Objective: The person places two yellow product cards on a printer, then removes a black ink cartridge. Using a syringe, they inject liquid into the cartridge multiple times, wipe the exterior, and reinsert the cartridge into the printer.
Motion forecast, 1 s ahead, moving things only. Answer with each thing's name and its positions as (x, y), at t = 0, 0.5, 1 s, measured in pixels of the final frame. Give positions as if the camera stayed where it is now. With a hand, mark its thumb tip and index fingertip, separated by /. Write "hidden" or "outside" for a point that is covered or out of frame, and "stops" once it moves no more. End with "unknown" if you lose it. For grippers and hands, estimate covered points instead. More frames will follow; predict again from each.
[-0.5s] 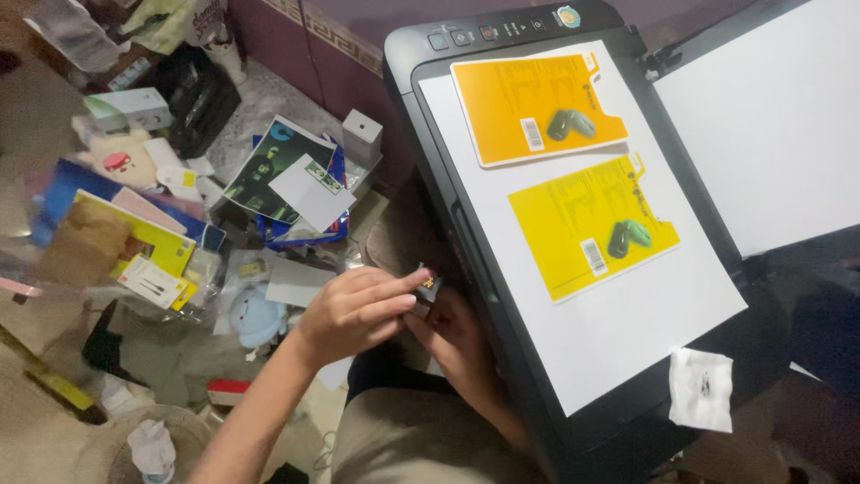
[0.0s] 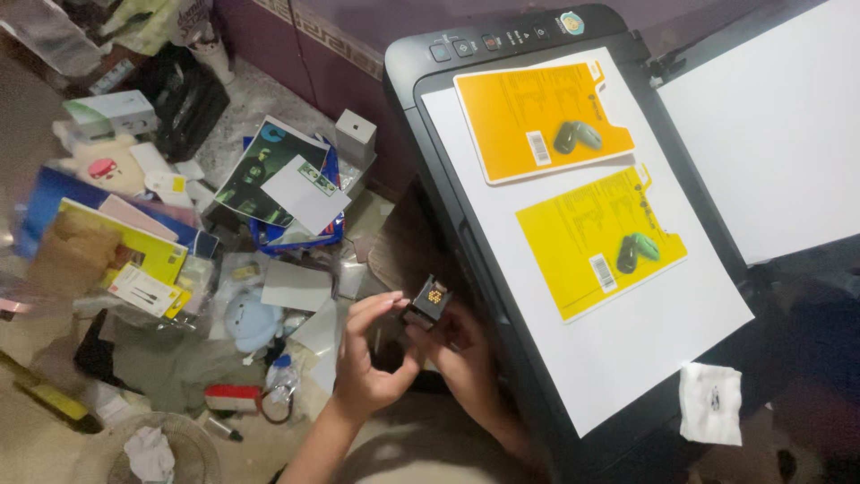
black ink cartridge: (429, 301) (406, 310) (390, 282)
left hand: (416, 343)/(388, 303) (402, 343)/(373, 303) (384, 309)/(380, 259)
right hand: (416, 337)/(426, 314) (385, 335)/(402, 318) (398, 337)/(410, 299)

